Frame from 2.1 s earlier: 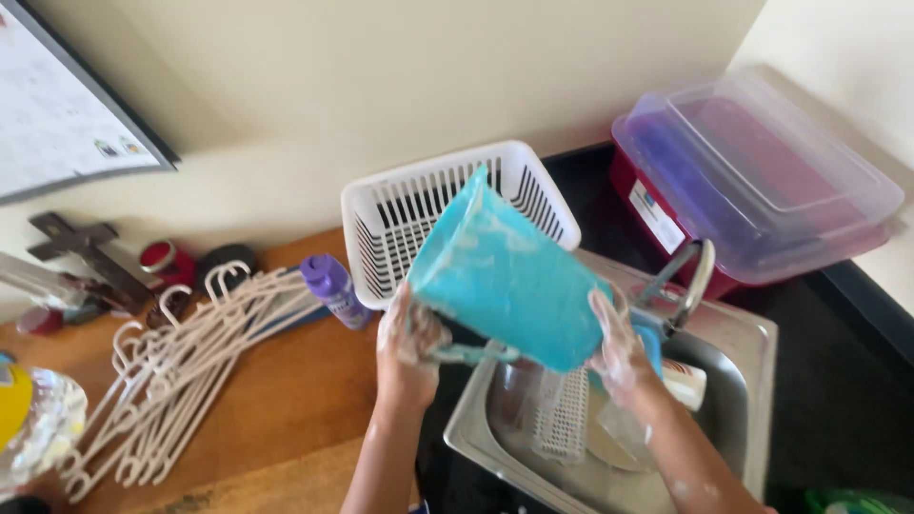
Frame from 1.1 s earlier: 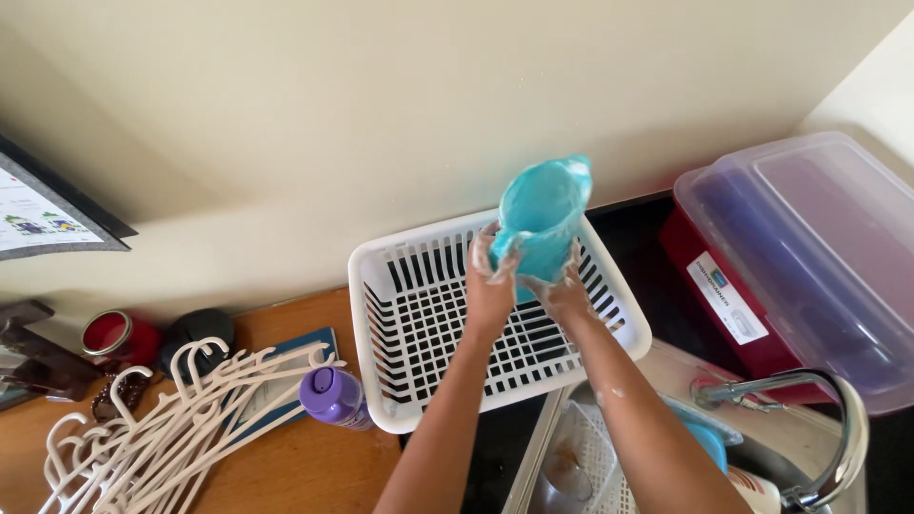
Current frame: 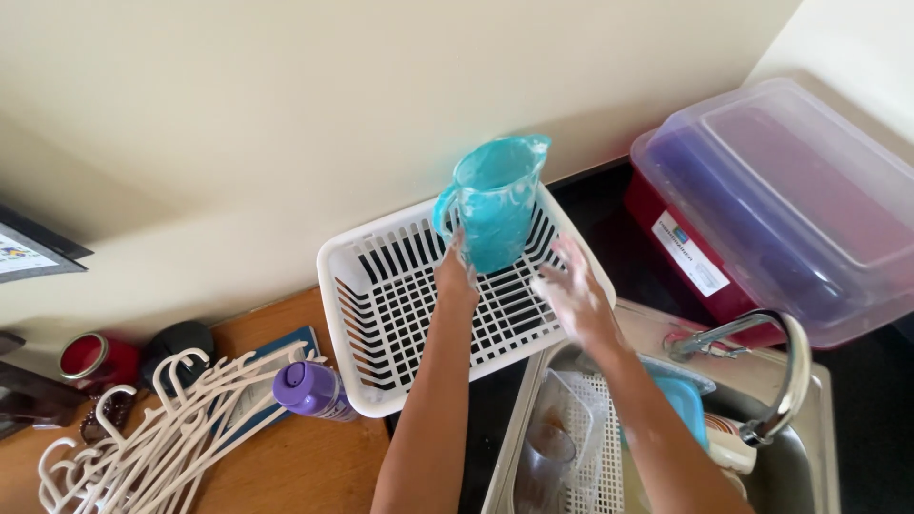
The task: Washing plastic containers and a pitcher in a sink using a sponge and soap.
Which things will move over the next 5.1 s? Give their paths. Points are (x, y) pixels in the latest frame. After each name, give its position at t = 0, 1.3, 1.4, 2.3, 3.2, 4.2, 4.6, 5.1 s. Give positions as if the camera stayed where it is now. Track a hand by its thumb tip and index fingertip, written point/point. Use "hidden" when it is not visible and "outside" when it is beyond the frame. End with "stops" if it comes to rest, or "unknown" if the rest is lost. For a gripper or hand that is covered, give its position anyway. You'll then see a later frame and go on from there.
small clear plastic container: (566, 421) (533, 390) (532, 374) (632, 448) (621, 439) (632, 446) (646, 422) (654, 401)
left hand: (459, 232)/(462, 235) (624, 458)/(615, 448) (633, 461)/(627, 449) outside/(684, 508) (618, 455)/(633, 447) (637, 432)/(653, 424) (755, 443)/(741, 422) (728, 445)/(705, 417)
right hand: (537, 279)/(568, 235) outside outside outside (806, 434)/(800, 406) (696, 411)/(697, 396) (740, 426)/(710, 422) (731, 429)/(681, 422)

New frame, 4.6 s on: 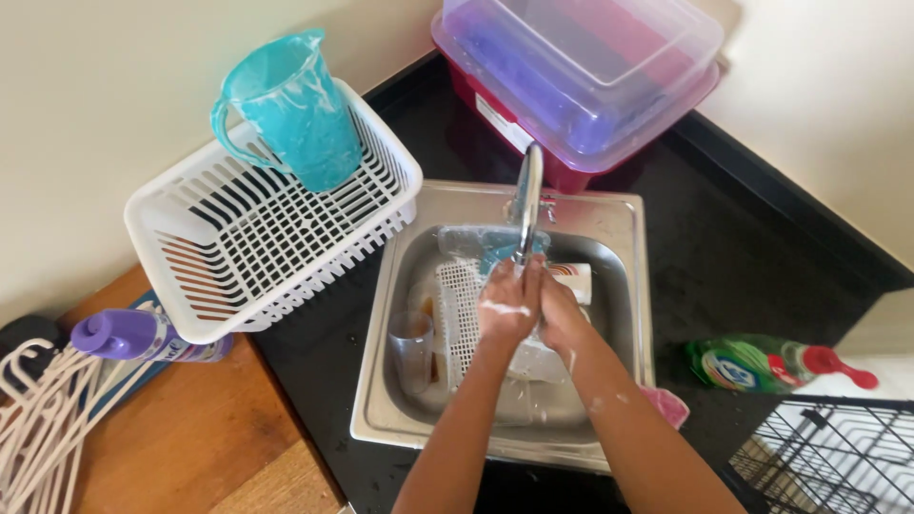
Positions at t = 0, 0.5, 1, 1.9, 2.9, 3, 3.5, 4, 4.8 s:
small clear plastic container: (526, 297) (530, 286) (510, 264) (519, 286) (483, 270) (483, 272) (549, 308) (529, 303) (506, 310)
pink sponge: (665, 407) (665, 407) (665, 407) (665, 407) (665, 407) (665, 407) (665, 407) (643, 411) (636, 405)
left hand: (538, 271)/(535, 260) (509, 276)/(495, 259) (464, 273)/(468, 267) (495, 262)/(489, 247) (459, 248)/(458, 228) (454, 260)/(454, 245) (516, 298)/(517, 274) (512, 304)/(503, 275) (475, 306)/(472, 289)
right hand: (539, 264)/(522, 269) (521, 265)/(486, 272) (491, 270)/(499, 267) (538, 215)/(525, 216) (512, 288)/(523, 264) (509, 276)/(515, 262) (569, 370)/(581, 332) (637, 433)/(654, 406) (560, 191)/(545, 205)

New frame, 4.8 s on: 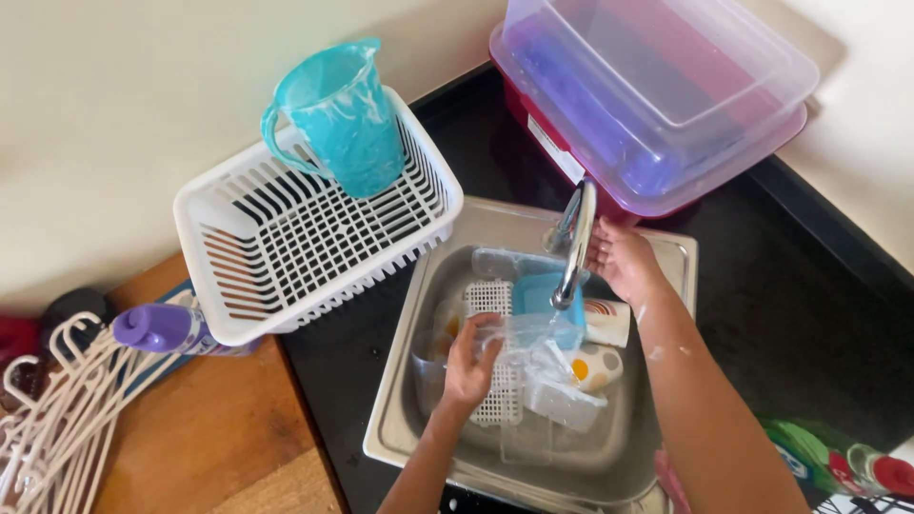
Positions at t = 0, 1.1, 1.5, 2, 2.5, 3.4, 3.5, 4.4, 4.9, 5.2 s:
small clear plastic container: (531, 347) (582, 444) (629, 448) (623, 420) (643, 452) (608, 452) (623, 452) (630, 445) (625, 449) (630, 471)
pink sponge: (667, 475) (599, 448) (587, 464) (620, 453) (607, 483) (559, 497) (568, 477) (586, 496) (617, 503) (675, 470)
left hand: (499, 339)/(497, 320) (573, 468)/(559, 431) (565, 486)/(568, 452) (607, 513)/(601, 455) (602, 427)/(595, 397) (549, 415)/(545, 380) (555, 428)/(560, 393) (546, 450)/(562, 422) (577, 486)/(575, 448) outside/(603, 501)
right hand: (602, 220)/(584, 232) (601, 466)/(603, 428) (609, 448)/(585, 429) (615, 458)/(612, 420) (567, 507)/(585, 444) outside/(564, 466) (547, 505)/(551, 456) (585, 507)/(587, 488) (639, 447)/(590, 434) (674, 446)/(657, 420)

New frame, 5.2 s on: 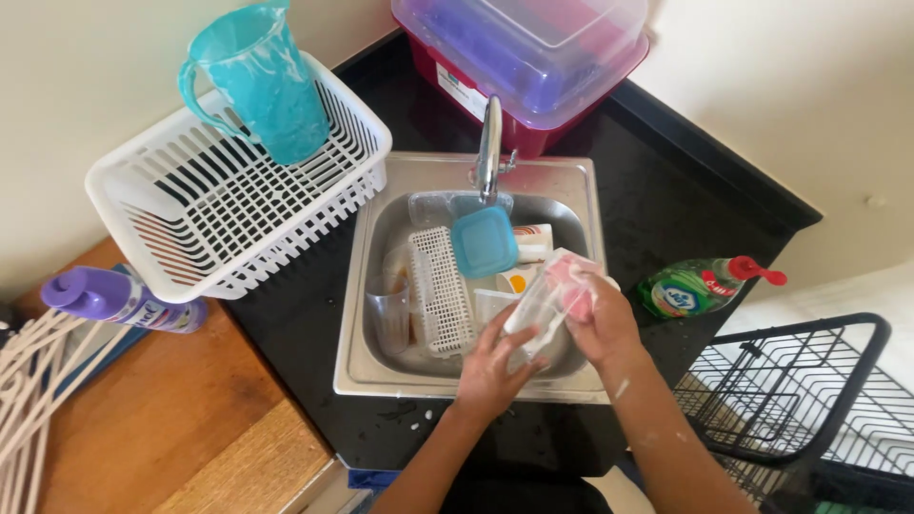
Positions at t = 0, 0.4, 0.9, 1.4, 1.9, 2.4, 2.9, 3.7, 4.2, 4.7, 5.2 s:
small clear plastic container: (546, 304) (538, 318) (527, 308) (525, 320) (512, 308) (520, 313) (489, 314) (482, 327) (519, 307) (521, 305) (485, 311)
pink sponge: (574, 290) (510, 356) (556, 347) (524, 305) (519, 327) (529, 286) (518, 273) (547, 293) (549, 293) (563, 258) (506, 332)
left hand: (543, 360)/(530, 327) (503, 293)/(520, 280) (475, 305)/(476, 286) (503, 315)/(519, 307) (496, 301)/(499, 299) (521, 308)/(514, 305) (455, 294)/(466, 334) (402, 297)/(422, 330) (504, 295)/(504, 299) (512, 301)/(521, 277) (466, 316)/(494, 288)
right hand: (572, 278)/(560, 269) (508, 373)/(510, 333) (559, 312)/(537, 303) (522, 318)/(520, 289) (501, 338)/(519, 319) (526, 288)/(522, 265) (508, 274)/(498, 253) (516, 293)/(523, 281) (530, 284)/(539, 275) (570, 249)/(552, 255) (518, 327)/(513, 285)

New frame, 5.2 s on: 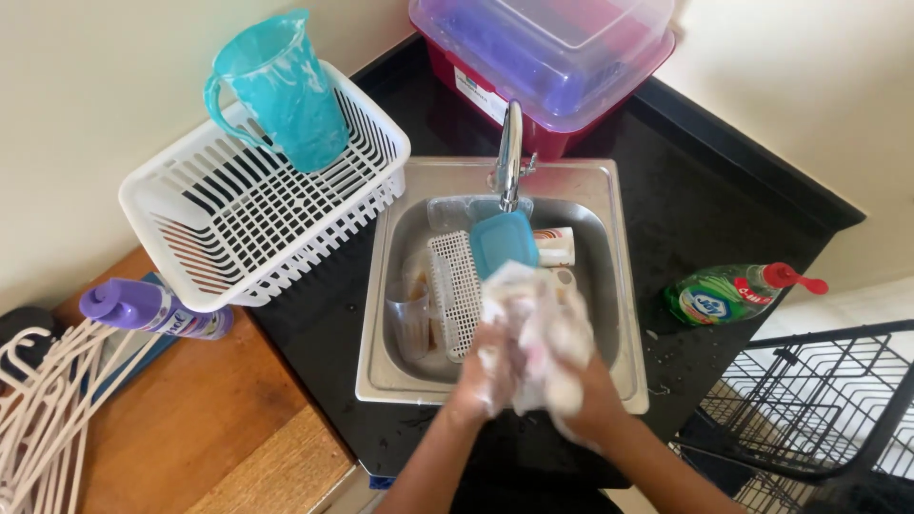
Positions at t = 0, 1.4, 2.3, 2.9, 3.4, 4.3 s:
small clear plastic container: (520, 326) (549, 339) (569, 359) (492, 304) (510, 334) (549, 308)
pink sponge: (543, 350) (546, 320) (613, 302) (542, 362) (535, 351) (598, 321)
left hand: (500, 331)/(528, 302) (552, 372)/(551, 329) (522, 357)/(542, 349) (461, 308)/(476, 313) (467, 308)/(481, 328) (514, 319)/(509, 296)
right hand: (557, 345)/(550, 300) (548, 340)/(543, 301) (607, 314)/(590, 291) (525, 378)/(518, 354) (526, 349)/(524, 343) (608, 279)/(573, 288)

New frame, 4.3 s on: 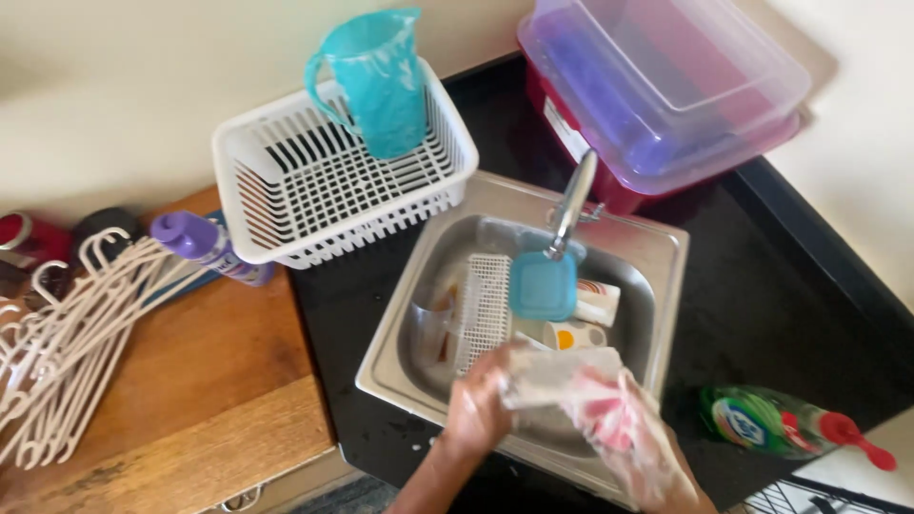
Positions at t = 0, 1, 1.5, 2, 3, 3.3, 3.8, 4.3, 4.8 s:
small clear plastic container: (557, 378) (415, 161) (431, 168) (423, 165) stops
pink sponge: (606, 410) (476, 407) (468, 408) (484, 407) (551, 313) (552, 342) (602, 334) (544, 310) (639, 407)
large clear plastic container: (434, 328) (434, 328) (434, 328) (429, 317) (533, 403) (528, 417) (532, 380) (548, 378) (517, 322)
left hand: (515, 379)/(518, 352) (400, 203)/(391, 215) (404, 185)/(402, 187) (461, 306)/(442, 289) (531, 349)/(540, 344) (525, 356)/(533, 368) (481, 354)/(485, 322) (522, 347)/(521, 363) (444, 298)/(461, 290)
right hand: (630, 370)/(592, 364) (485, 387)/(475, 392) (472, 389)/(464, 394) (483, 392)/(483, 390) (551, 337)/(553, 304) (530, 358)/(546, 331) (600, 322)/(617, 306) (528, 313)/(533, 289) (589, 406)/(628, 371)

